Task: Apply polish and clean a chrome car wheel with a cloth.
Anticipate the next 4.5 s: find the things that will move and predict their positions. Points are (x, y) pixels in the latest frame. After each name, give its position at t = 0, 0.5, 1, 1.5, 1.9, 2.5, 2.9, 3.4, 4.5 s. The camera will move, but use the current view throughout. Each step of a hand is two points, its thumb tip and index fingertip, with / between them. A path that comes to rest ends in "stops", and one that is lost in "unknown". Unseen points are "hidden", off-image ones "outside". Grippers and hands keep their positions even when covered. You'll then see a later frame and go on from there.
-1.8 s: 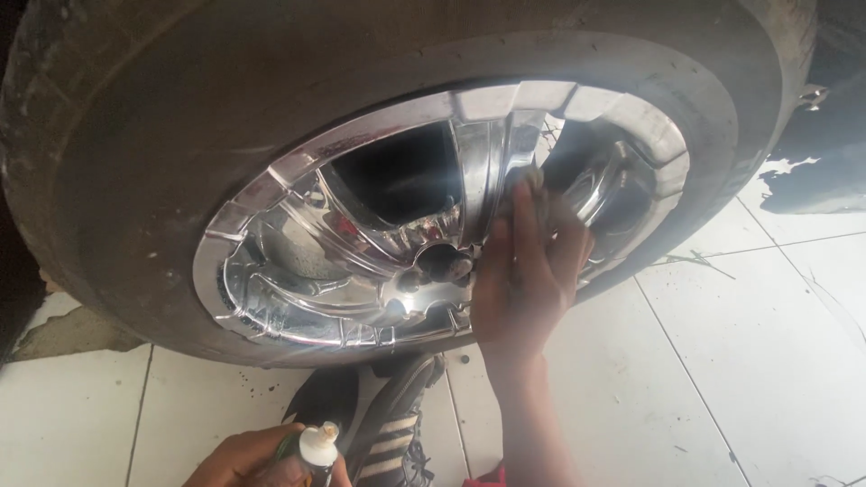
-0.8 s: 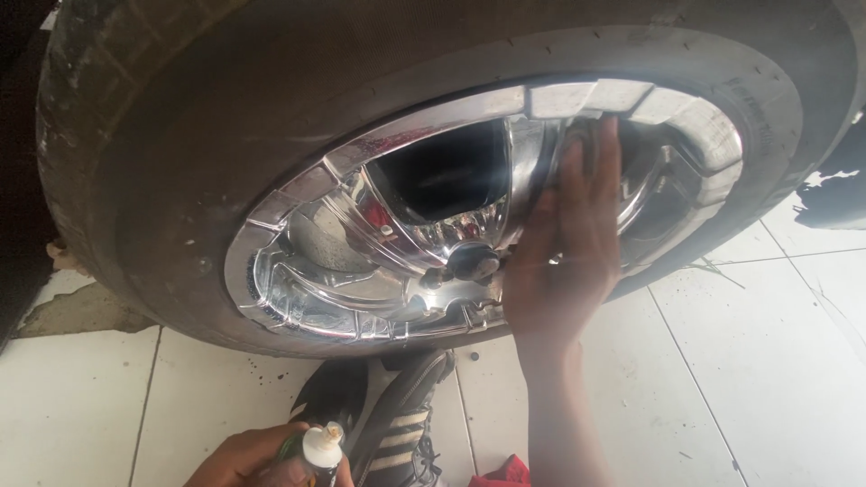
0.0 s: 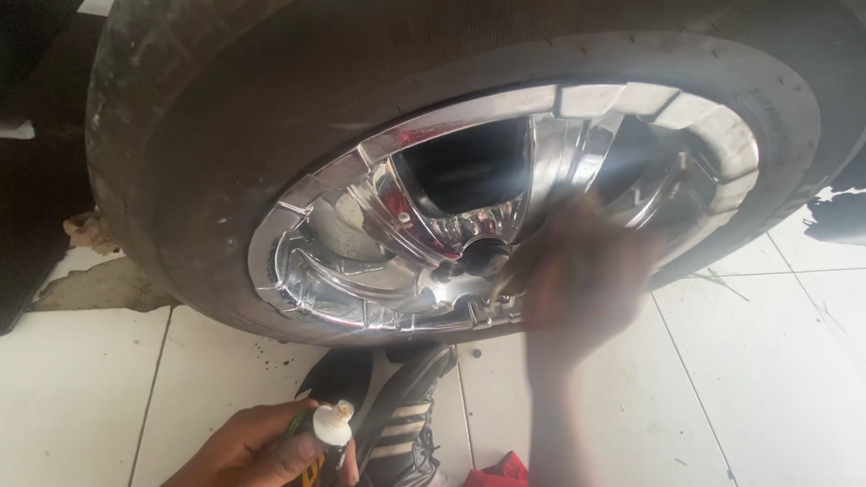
small grey-beige polishing cloth: (558, 227) (598, 163) (628, 167) (576, 198) (571, 191) (602, 156) (613, 155) (607, 144) (584, 169)
left hand: (307, 431)/(342, 456) (311, 443)/(334, 433) (307, 447)/(328, 420) (300, 459)/(320, 420) (302, 454)/(319, 420) (302, 460)/(313, 425) (301, 451)/(316, 418) (298, 451)/(314, 419) (310, 433)/(335, 439)
right hand: (576, 210)/(580, 206) (582, 186)/(593, 163) (616, 166)/(684, 156) (576, 185)/(593, 188) (568, 199)/(585, 176) (590, 150)/(604, 152) (605, 122)/(609, 130) (597, 119)/(611, 128) (580, 160)/(588, 161)

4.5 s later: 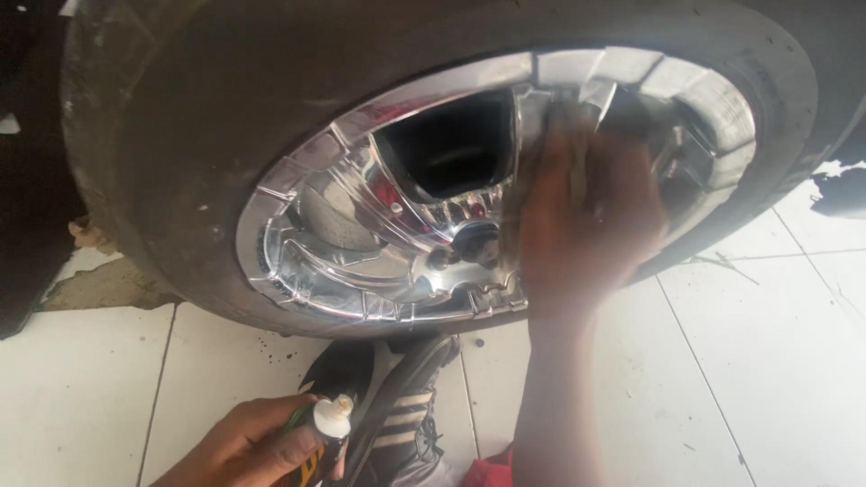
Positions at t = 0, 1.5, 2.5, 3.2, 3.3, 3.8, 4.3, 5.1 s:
small grey-beige polishing cloth: (571, 149) (560, 152) (552, 149) (545, 171) (556, 146) (554, 137) (578, 149) (544, 171)
left hand: (312, 420)/(338, 427) (299, 436)/(313, 405) (303, 435)/(324, 418) (320, 422)/(344, 420) (325, 420)/(346, 419) (322, 418)/(347, 430) (318, 419)/(342, 420) (320, 416)/(350, 419)
right hand: (566, 140)/(575, 140) (553, 144)/(558, 151) (532, 116)/(547, 152) (529, 157)/(548, 175) (534, 132)/(550, 156) (532, 112)/(550, 145) (565, 128)/(577, 149) (533, 158)/(551, 152)

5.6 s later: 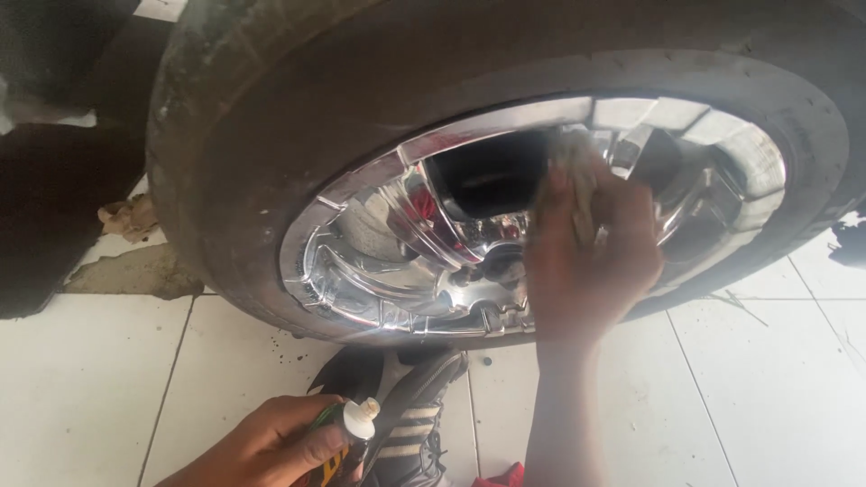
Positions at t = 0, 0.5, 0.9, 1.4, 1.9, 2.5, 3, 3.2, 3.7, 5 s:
small grey-beige polishing cloth: (579, 179) (597, 171) (545, 263) (571, 203) (595, 179) (559, 203) (580, 177) (558, 241) (567, 242) (575, 250)
polish tube with white nozzle: (344, 444) (339, 448) (355, 446) (356, 444) (369, 450) (371, 446) (351, 450) (347, 454) (341, 453) (325, 460)
left hand: (334, 419)/(360, 418) (338, 412)/(360, 421) (349, 420)/(369, 433) (348, 422)/(370, 428) (362, 418)/(386, 424) (371, 418)/(391, 424) (347, 432)/(368, 431) (343, 427)/(363, 427) (336, 429)/(362, 429) (296, 458)/(313, 422)
right hand: (560, 177)/(575, 172) (587, 161)/(596, 154) (537, 264)/(556, 265) (567, 198)/(582, 206) (581, 182)/(590, 184) (549, 200)/(563, 204) (568, 170)/(570, 194) (552, 232)/(569, 232) (567, 229)/(581, 230) (563, 235)/(582, 225)

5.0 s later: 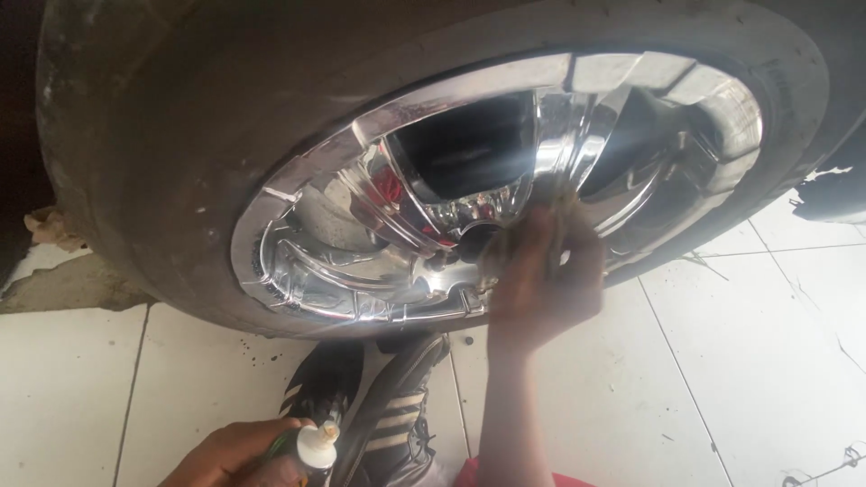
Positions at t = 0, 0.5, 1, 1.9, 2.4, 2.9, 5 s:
small grey-beige polishing cloth: (555, 223) (536, 234) (548, 209) (611, 136) (626, 118) (606, 150) (552, 277)
polish tube with white nozzle: (310, 460) (312, 452) (319, 446) (287, 473) (296, 462) (325, 466) (236, 448)
left hand: (278, 461)/(294, 422) (282, 452)/(297, 417) (288, 450)/(298, 416) (261, 473)/(274, 441) (271, 462)/(287, 426) (300, 467)/(317, 434) (227, 453)/(256, 436)
right hand: (542, 208)/(560, 197) (541, 220)/(556, 215) (561, 189)/(573, 183) (587, 117)/(609, 116) (613, 110)/(681, 99) (594, 120)/(593, 112) (537, 275)/(554, 253)

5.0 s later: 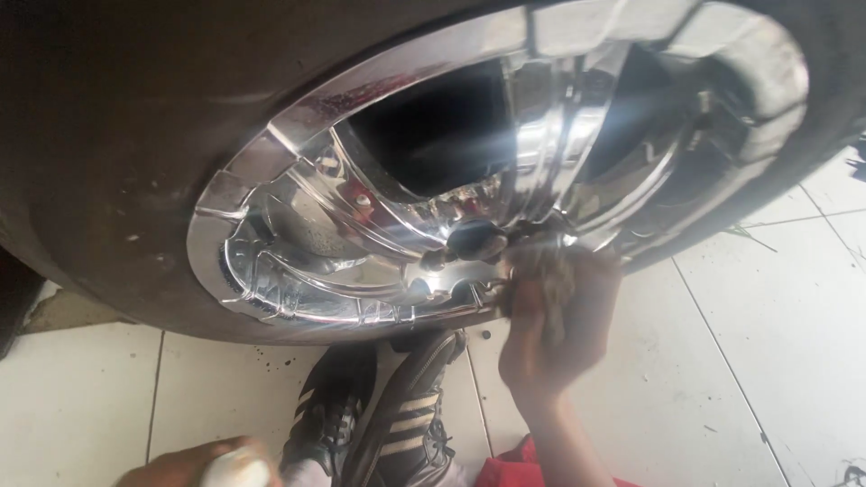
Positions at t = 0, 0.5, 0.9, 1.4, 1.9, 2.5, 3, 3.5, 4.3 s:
small grey-beige polishing cloth: (549, 281) (491, 340) (467, 364) (452, 406) (451, 405) (447, 452) (445, 483) outside (550, 391)
polish tube with white nozzle: (235, 473) (267, 468) (293, 463) (327, 457) (361, 462) (375, 445) (379, 442) (381, 443) (304, 458)
right hand: (530, 282)/(550, 252) (497, 339)/(510, 322) (482, 353)/(470, 336) (445, 405)/(450, 378) (476, 386)/(461, 377) (452, 440)/(432, 378) outside/(410, 406) outside/(411, 413) (582, 412)/(583, 321)

